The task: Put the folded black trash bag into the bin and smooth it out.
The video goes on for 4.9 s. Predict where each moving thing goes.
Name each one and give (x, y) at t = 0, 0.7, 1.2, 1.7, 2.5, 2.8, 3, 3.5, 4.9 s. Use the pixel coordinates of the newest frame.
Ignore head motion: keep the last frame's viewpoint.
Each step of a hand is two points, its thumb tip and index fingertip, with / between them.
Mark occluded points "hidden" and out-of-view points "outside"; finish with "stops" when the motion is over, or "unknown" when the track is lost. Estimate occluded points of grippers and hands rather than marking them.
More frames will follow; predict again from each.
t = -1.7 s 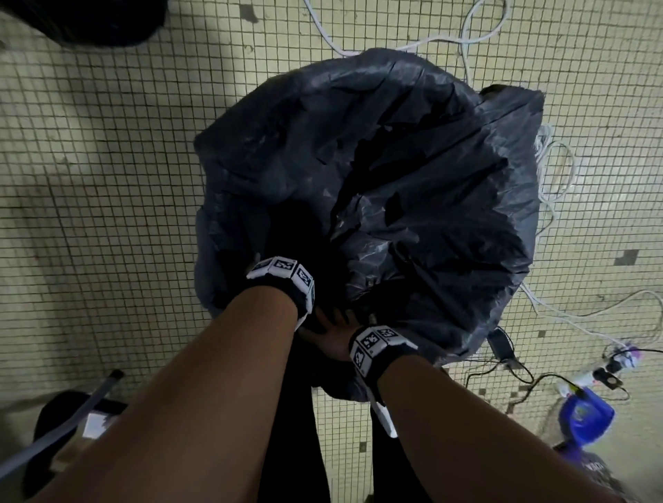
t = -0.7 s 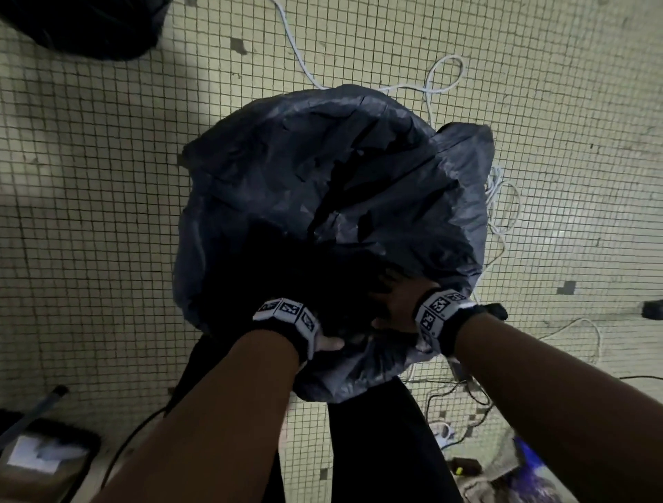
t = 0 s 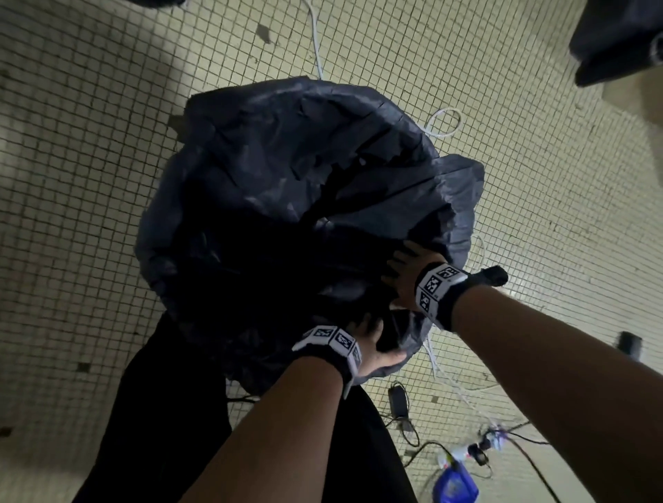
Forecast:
black trash bag lining a round bin: (306, 228) (304, 235) (319, 244) (320, 244) (338, 224) (342, 223) (341, 221) (324, 207) hidden
left hand: (405, 354)/(378, 317) (366, 305)/(349, 269) (203, 258)/(209, 228) (249, 381)/(269, 327) (213, 281)/(231, 268) (223, 347)/(277, 255) (286, 352)/(298, 303) (221, 308)/(244, 289) unknown
right hand: (388, 303)/(381, 275) (407, 252)/(389, 230) (367, 339)/(382, 302) (402, 372)/(386, 338) (317, 361)/(321, 345) (276, 358)/(296, 327) (341, 362)/(341, 320) (332, 345)/(328, 329) unknown

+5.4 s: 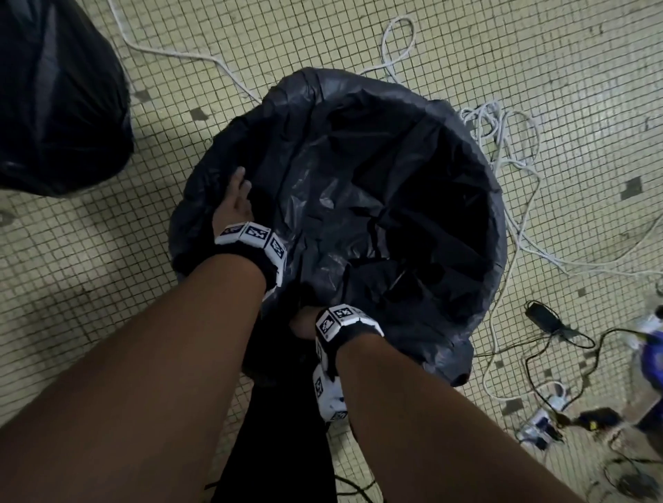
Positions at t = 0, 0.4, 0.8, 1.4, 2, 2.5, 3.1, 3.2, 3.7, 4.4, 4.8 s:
black trash bag lining a round bin: (338, 223) (337, 228) (336, 234) (345, 257) (344, 256) (344, 255) (322, 238) (321, 244) (314, 231) (317, 239) (327, 253)

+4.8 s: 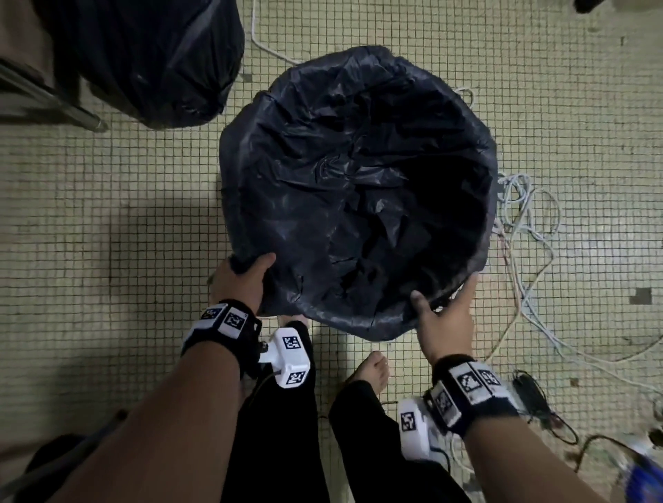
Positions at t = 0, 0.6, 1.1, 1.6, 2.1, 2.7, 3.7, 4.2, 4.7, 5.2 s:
black trash bag lining a round bin: (358, 193) (364, 213) (362, 214) (361, 217) (354, 222) (350, 227) (351, 219) (354, 219) stops
left hand: (272, 252)/(257, 262) (296, 311)/(295, 322) (295, 301)/(295, 297) (301, 317)/(305, 309) (294, 310)/(300, 293) (289, 313)/(297, 290) (284, 307)/(280, 290) (337, 327)/(340, 332) (341, 320)/(336, 320) (318, 301)/(314, 301)
right hand: (415, 292)/(469, 269) (458, 273)/(498, 266) (345, 321)/(343, 324) (358, 325)/(356, 326) (359, 322)/(350, 315) (337, 325)/(352, 306) (361, 324)/(365, 318) (390, 333)/(402, 327) (392, 313)/(407, 305) (366, 313)/(374, 310)

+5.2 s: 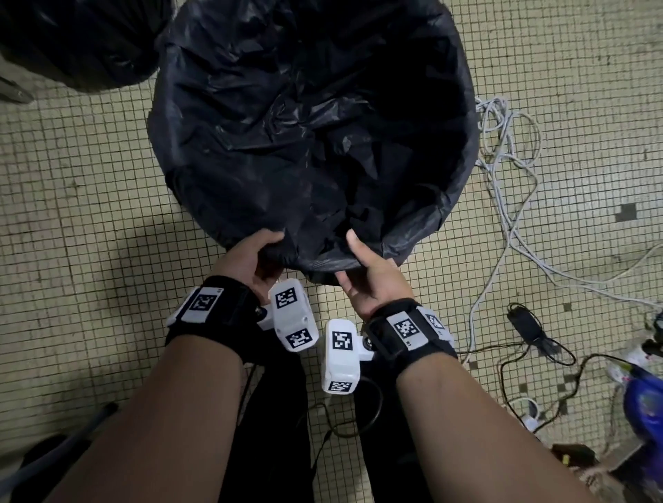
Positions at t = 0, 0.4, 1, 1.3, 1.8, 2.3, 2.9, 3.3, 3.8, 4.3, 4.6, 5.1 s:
black trash bag lining a round bin: (315, 129) (312, 127) (315, 131) (323, 137) (322, 144) (324, 146) (325, 152) (324, 152) (322, 150) (324, 145) (320, 146) (319, 148)
left hand: (286, 235)/(283, 238) (287, 255)/(283, 255) (299, 255)/(290, 254) (287, 257)/(283, 258) (300, 268)/(295, 266) (298, 273)/(292, 280) (271, 265)/(266, 278) (255, 243)/(234, 245) (317, 286)/(309, 281) (295, 260)/(287, 264) (277, 240)/(276, 250) (298, 272)/(297, 276)
right hand: (339, 236)/(351, 239) (376, 248)/(390, 247) (356, 242)/(369, 244) (346, 252)/(356, 254) (378, 268)/(408, 260) (359, 265)/(385, 263) (364, 284)/(368, 270) (355, 285)/(361, 274) (386, 270)/(400, 261) (372, 272)/(389, 243) (367, 273)/(375, 261) (392, 258)/(401, 243)

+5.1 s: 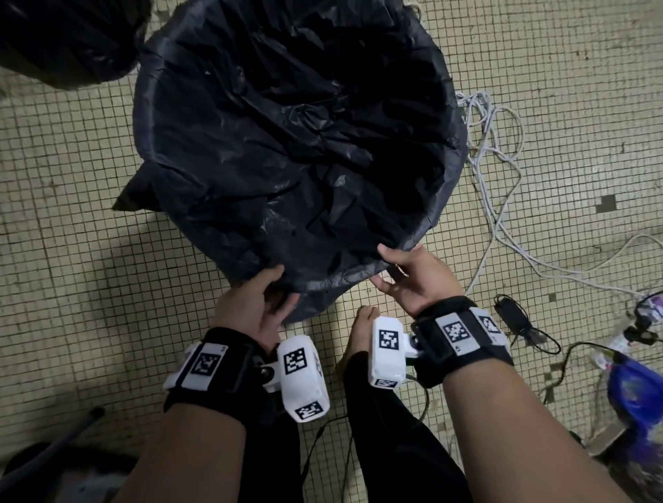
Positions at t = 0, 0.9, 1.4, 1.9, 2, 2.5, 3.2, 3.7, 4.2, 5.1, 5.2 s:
left hand: (282, 265)/(281, 270) (255, 258)/(247, 255) (240, 235)/(235, 238) (275, 265)/(270, 264) (278, 266)/(272, 264) (267, 269)/(259, 262) (253, 261)/(251, 256) (268, 274)/(260, 266) (271, 274)/(260, 268) unknown
right hand: (375, 249)/(385, 234) (367, 254)/(365, 259) (341, 241)/(352, 254) (373, 240)/(382, 235) (372, 243)/(386, 238) (354, 258)/(370, 249) (372, 247)/(368, 260) (356, 262)/(362, 264) (358, 264)/(367, 272) (425, 224)/(401, 230) (417, 224)/(397, 228)

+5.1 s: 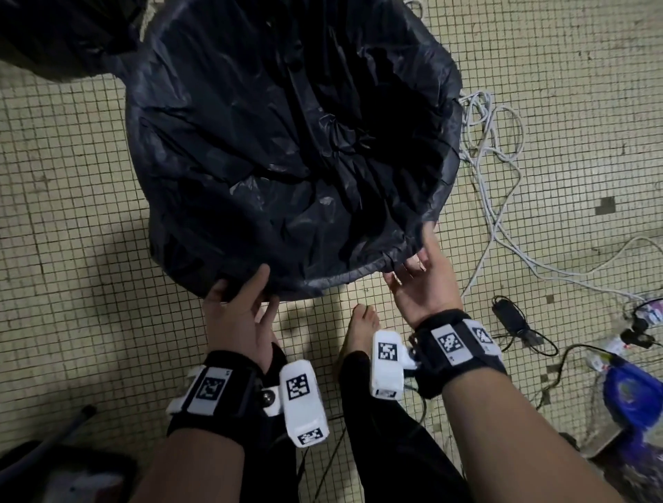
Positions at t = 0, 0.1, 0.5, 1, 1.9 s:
black trash bag lining a round bin: (292, 141) (292, 141) (289, 141) (275, 139) (272, 141)
right hand: (424, 224)/(399, 230) (415, 224)/(395, 228) (399, 231)/(374, 223) (357, 253)/(355, 250) (361, 240)/(386, 224)

